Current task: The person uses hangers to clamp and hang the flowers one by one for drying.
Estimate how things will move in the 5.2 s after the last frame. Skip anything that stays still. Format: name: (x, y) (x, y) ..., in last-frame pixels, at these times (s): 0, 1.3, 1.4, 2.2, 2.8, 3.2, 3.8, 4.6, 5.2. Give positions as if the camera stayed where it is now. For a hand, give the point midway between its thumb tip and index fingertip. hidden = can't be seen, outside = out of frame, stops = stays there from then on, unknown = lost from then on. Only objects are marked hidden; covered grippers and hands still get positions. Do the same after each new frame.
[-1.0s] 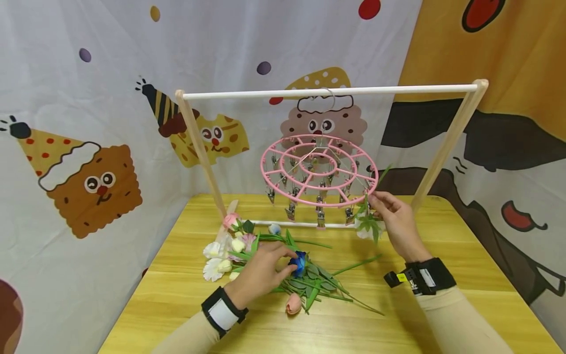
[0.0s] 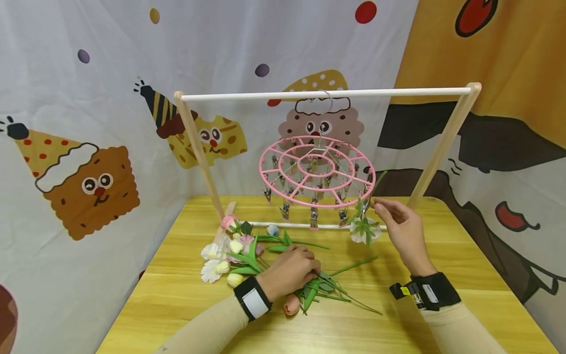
dark blue rose: (321, 278) (305, 261) (305, 261) (296, 265) (325, 276) (342, 253) (344, 255) (328, 266) (319, 257)
left hand: (321, 278) (304, 261) (302, 260) (291, 262) (304, 263) (310, 263) (321, 264) (328, 259) (317, 265)
right hand: (380, 204) (349, 272) (348, 274) (340, 269) (355, 249) (373, 235) (360, 218) (324, 228) (318, 228)

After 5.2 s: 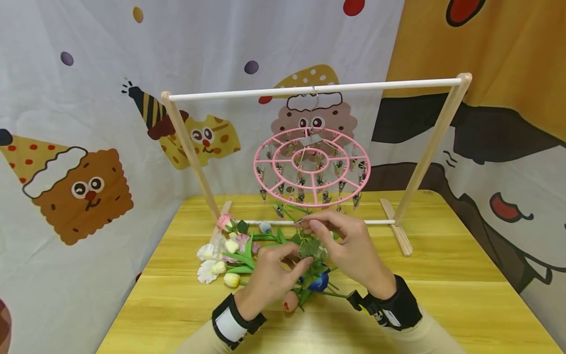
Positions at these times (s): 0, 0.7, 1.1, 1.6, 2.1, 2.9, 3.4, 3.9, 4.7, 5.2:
dark blue rose: (312, 256) (291, 252) (290, 250) (295, 248) (303, 248) (309, 247) (312, 248) (314, 249) (316, 248) (320, 244)
left hand: (310, 263) (290, 257) (289, 255) (294, 252) (301, 253) (303, 251) (308, 252) (307, 251) (311, 247) (306, 247)
right hand: (310, 226) (297, 225) (309, 226) (311, 220) (314, 219) stops

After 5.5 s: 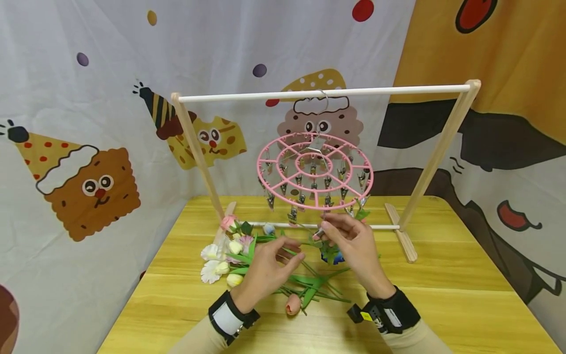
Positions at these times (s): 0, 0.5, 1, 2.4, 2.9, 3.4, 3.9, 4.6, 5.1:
dark blue rose: (329, 246) (332, 244) (341, 241) (357, 216) stops
light blue tulip: (278, 235) (278, 235) (278, 235) (278, 235) (295, 249) (295, 248) (298, 250) (329, 242) (316, 242)
left hand: (307, 252) (297, 258) (290, 264) (302, 263) (306, 263) (308, 262) (311, 257) (318, 249) (315, 247)
right hand: (327, 222) (332, 220) (343, 217) (363, 199) (370, 194) (376, 201) (379, 214) (342, 253) (330, 238)

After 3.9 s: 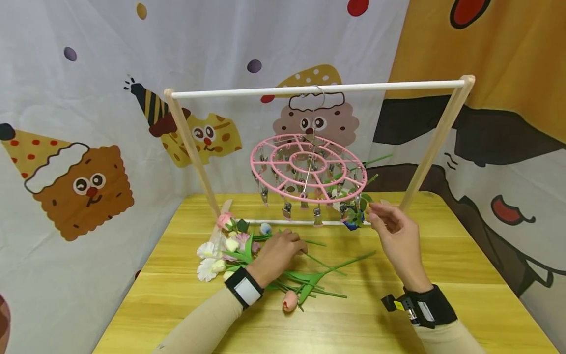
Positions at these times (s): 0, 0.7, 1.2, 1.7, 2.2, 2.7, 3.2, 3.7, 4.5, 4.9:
light blue tulip: (293, 248) (314, 242) (306, 240) (299, 242) (291, 236) (293, 237) (298, 238) (299, 235) (306, 233) (308, 232)
left hand: (308, 254) (314, 246) (312, 244) (308, 245) (304, 241) (304, 240) (308, 241) (309, 240) (313, 240) (314, 239)
right hand: (375, 211) (339, 249) (326, 234) (314, 229) (331, 224) (323, 219) (318, 217) (320, 217) (328, 215) (327, 216)

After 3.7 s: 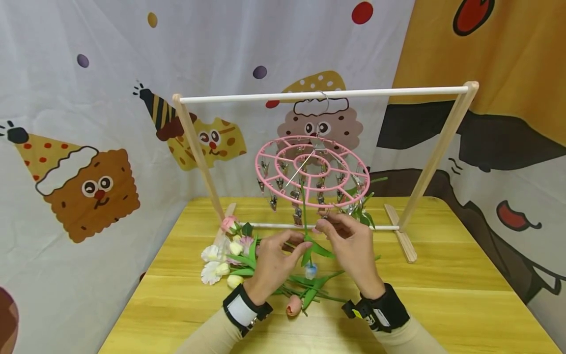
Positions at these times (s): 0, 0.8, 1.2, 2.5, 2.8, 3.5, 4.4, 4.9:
light blue tulip: (307, 236) (310, 235) (312, 235) (316, 236) (324, 236) (338, 230) (355, 219) (360, 214)
left hand: (313, 244) (317, 244) (318, 243) (322, 242) (318, 245) (309, 255) (315, 271) (330, 282)
right hand: (324, 221) (332, 219) (331, 220) (328, 217) (334, 216) (345, 214) (361, 201) (369, 198)

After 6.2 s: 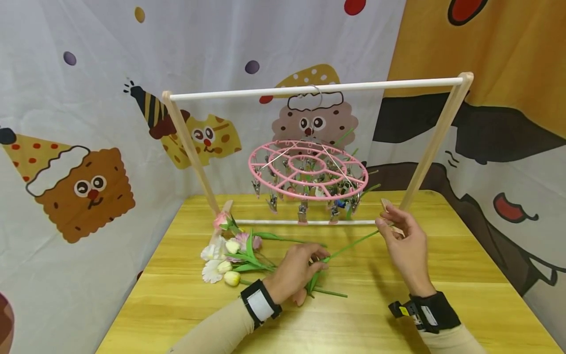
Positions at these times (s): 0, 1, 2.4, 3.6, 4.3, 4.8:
peach tulip: (328, 259) (344, 246) (331, 232) (315, 237) stops
left hand: (332, 263) (314, 257) (324, 242) (323, 244) (323, 242) (327, 240)
right hand: (386, 215) (398, 215) (374, 216) (333, 215) stops

